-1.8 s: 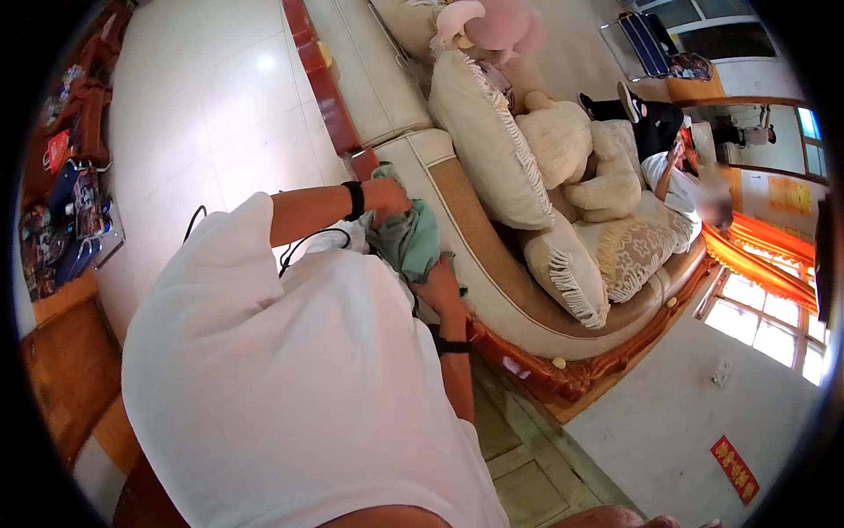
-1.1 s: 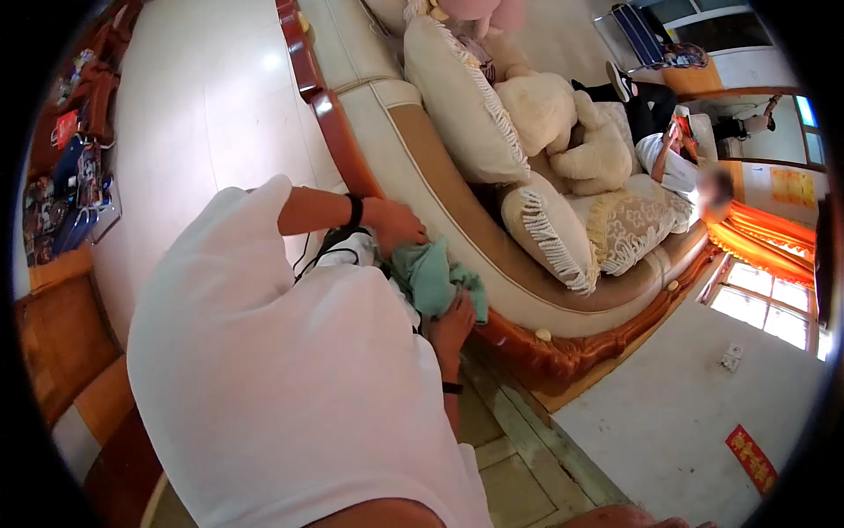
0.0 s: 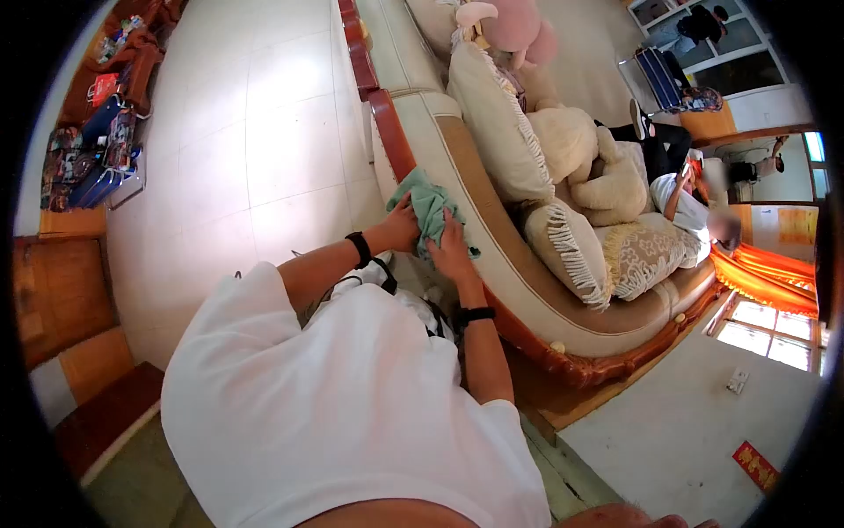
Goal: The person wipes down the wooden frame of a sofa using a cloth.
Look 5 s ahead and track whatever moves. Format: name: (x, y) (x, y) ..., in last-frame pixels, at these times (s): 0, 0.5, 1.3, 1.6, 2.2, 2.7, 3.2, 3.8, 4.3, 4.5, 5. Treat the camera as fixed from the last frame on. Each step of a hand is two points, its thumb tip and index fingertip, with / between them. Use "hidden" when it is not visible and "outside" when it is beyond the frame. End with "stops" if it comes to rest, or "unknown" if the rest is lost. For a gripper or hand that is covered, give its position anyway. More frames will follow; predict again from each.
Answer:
green cleaning cloth: (430, 210) (484, 297) (529, 341) (487, 294) (533, 352) (571, 380) (587, 387) (563, 369) (571, 369) (583, 372) (588, 378)
left hand: (414, 246)/(435, 213) (459, 297)/(479, 278) (511, 348)/(519, 331) (477, 306)/(489, 293) (505, 342)/(523, 328) (554, 383)/(580, 374) (577, 392)/(591, 381) (537, 370)/(544, 364) (550, 369)/(570, 361) (568, 383)/(587, 383) (561, 384)/(584, 386)
right hand: (426, 241)/(446, 208) (497, 330)/(495, 313) (523, 367)/(541, 343) (483, 322)/(496, 295) (558, 386)/(553, 375) (563, 389)/(592, 371) (607, 382)/(598, 372) (576, 381)/(592, 379) (589, 374)/(608, 366) (602, 371)/(614, 363) (601, 390)/(595, 381)

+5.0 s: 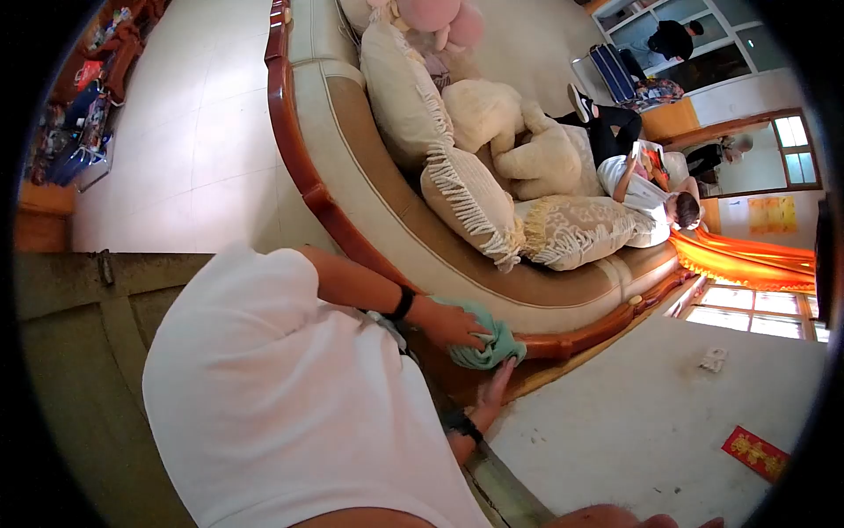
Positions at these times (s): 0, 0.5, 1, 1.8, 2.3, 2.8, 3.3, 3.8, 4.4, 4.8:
green cleaning cloth: (489, 342) (492, 341) (517, 343) (448, 323) (370, 258) (366, 238) (409, 293) (362, 241) (302, 175) (324, 196)
left hand: (448, 345)/(479, 348) (453, 345)/(489, 345) (480, 363)/(495, 352) (404, 320)/(447, 306) (336, 249)/(360, 230) (341, 247)/(363, 222) (362, 283)/(402, 267) (342, 241)/(364, 238) (280, 167)/(308, 147) (290, 180)/(316, 168)
right hand: (509, 359)/(506, 351) (519, 353)/(528, 346) (541, 344)/(546, 338) (462, 329)/(491, 328) (367, 283)/(396, 248) (354, 270)/(366, 249) (438, 317)/(452, 306) (362, 259)/(384, 238) (301, 207)/(322, 175) (320, 234)/(339, 203)

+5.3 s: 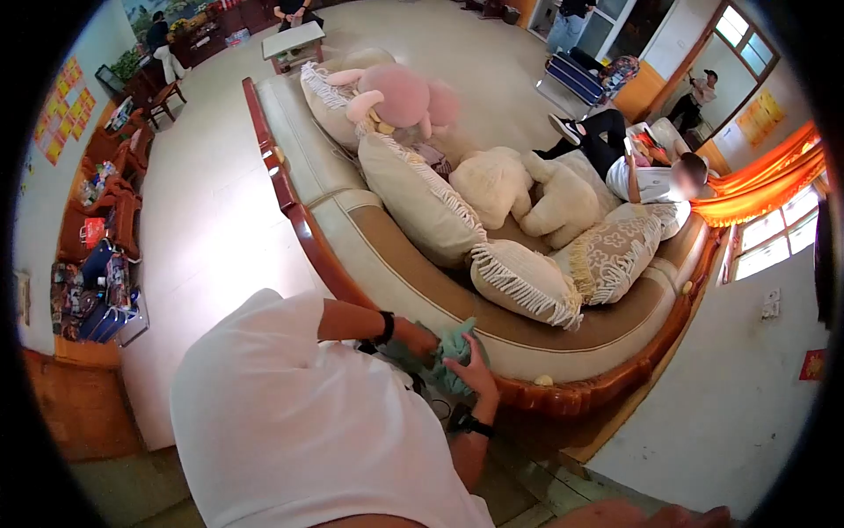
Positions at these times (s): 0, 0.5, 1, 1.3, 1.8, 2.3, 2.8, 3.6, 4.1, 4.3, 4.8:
green cleaning cloth: (456, 351) (416, 326) (372, 308) (319, 258) (305, 211) (334, 267) (312, 241) (316, 244) (307, 227) (313, 236) (315, 239)
left hand: (426, 370)/(428, 363) (388, 351)/(391, 339) (343, 296)/(360, 289) (307, 236)/(318, 229) (291, 238)/(303, 202) (314, 264)/(334, 254) (312, 229)/(315, 225) (300, 222)/(304, 202) (292, 217)/(307, 206) (292, 221)/(300, 200) (298, 224)/(301, 200)
right hand: (446, 359)/(465, 335) (407, 348)/(414, 313) (380, 323)/(395, 304) (323, 276)/(342, 257) (295, 224)/(310, 206) (329, 281)/(357, 269) (308, 250)/(324, 243) (326, 293)/(352, 266) (314, 279)/(336, 242) (316, 285)/(351, 260) (313, 283)/(349, 257)

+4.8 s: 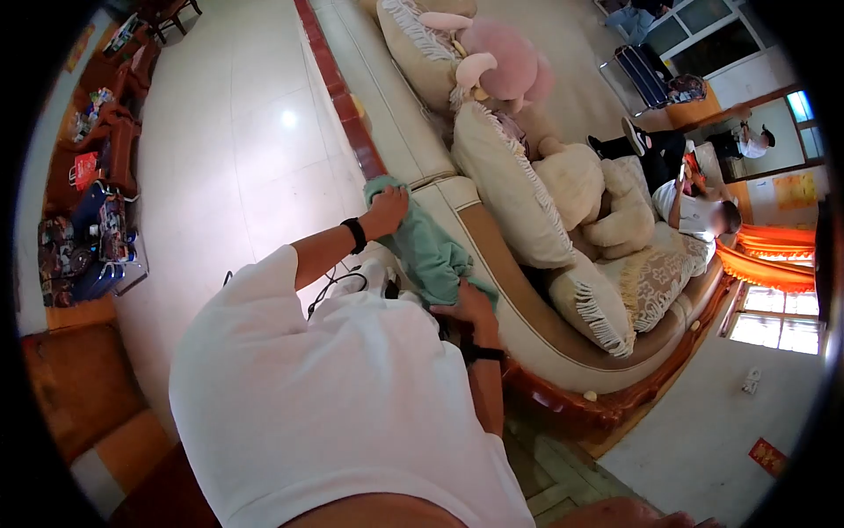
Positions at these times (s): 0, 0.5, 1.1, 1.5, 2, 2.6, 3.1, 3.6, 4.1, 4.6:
green cleaning cloth: (426, 248) (427, 255) (418, 233) (421, 235) (497, 333) (477, 308) (520, 374) (517, 377) (519, 370) (484, 346)
left hand: (396, 219)/(404, 188) (383, 235)/(382, 200) (401, 253)/(409, 238) (397, 233)/(405, 223) (459, 343)/(478, 332) (451, 319)/(467, 285) (484, 365)/(509, 348) (509, 379)/(533, 366) (509, 375)/(526, 362) (484, 340)/(498, 324)
right hand: (433, 311)/(465, 277) (440, 317)/(470, 291) (417, 276)/(441, 241) (417, 277)/(443, 258) (490, 365)/(500, 348) (498, 350)/(501, 339) (546, 404)/(553, 401) (527, 383)/(535, 367) (523, 387)/(537, 375) (497, 358)/(507, 341)

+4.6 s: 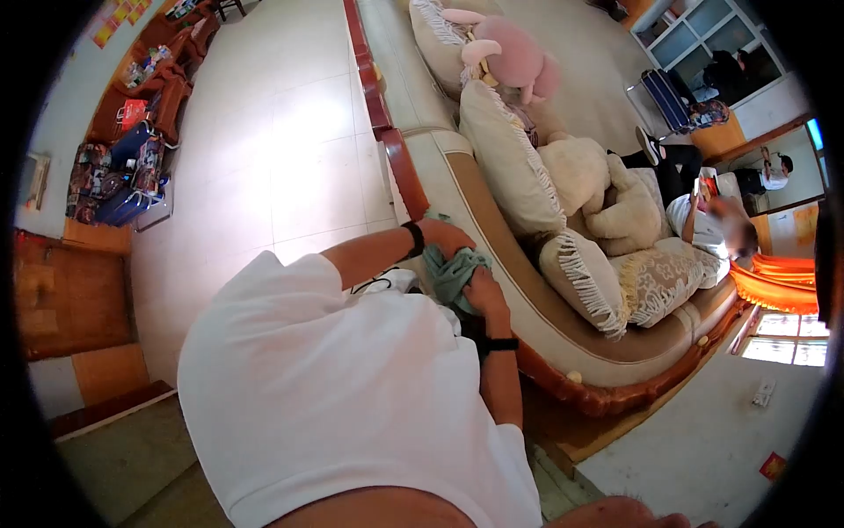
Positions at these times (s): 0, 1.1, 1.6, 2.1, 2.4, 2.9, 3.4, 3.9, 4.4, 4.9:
green cleaning cloth: (451, 273) (452, 265) (432, 235) (463, 289) (443, 253) (399, 156) (398, 160) (389, 135) (381, 115) (378, 72)
left hand: (451, 265)/(469, 255) (426, 268)/(452, 253) (413, 212)/(430, 200) (442, 293)/(471, 280) (415, 249)/(447, 235) (274, 34)/outside (253, 34)/(243, 4) (263, 19)/outside (357, 124)/(373, 110) (353, 86)/(370, 69)
right hand: (462, 288)/(476, 274) (454, 302)/(483, 286) (442, 286)/(465, 253) (452, 309)/(485, 283) (445, 296)/(470, 271) (394, 193)/(417, 175) (402, 207)/(423, 187) (387, 159)/(405, 140) (379, 142)/(392, 122) (369, 96)/(380, 89)

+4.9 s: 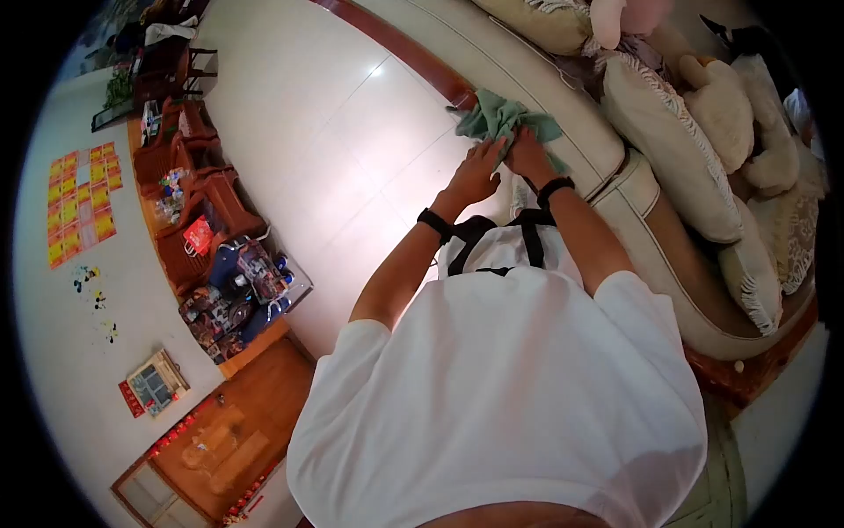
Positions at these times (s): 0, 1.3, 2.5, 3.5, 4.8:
green cleaning cloth: (502, 120) (500, 104) (476, 86) (499, 115) (467, 87)
left hand: (497, 178)/(502, 139) (474, 123)/(495, 107) (445, 101)/(462, 83) (497, 102)/(484, 96) (443, 60)/(443, 59)
right hand: (506, 153)/(511, 131) (481, 126)/(520, 112) (480, 94)/(505, 103) (516, 139)/(525, 127) (509, 104)/(533, 123)

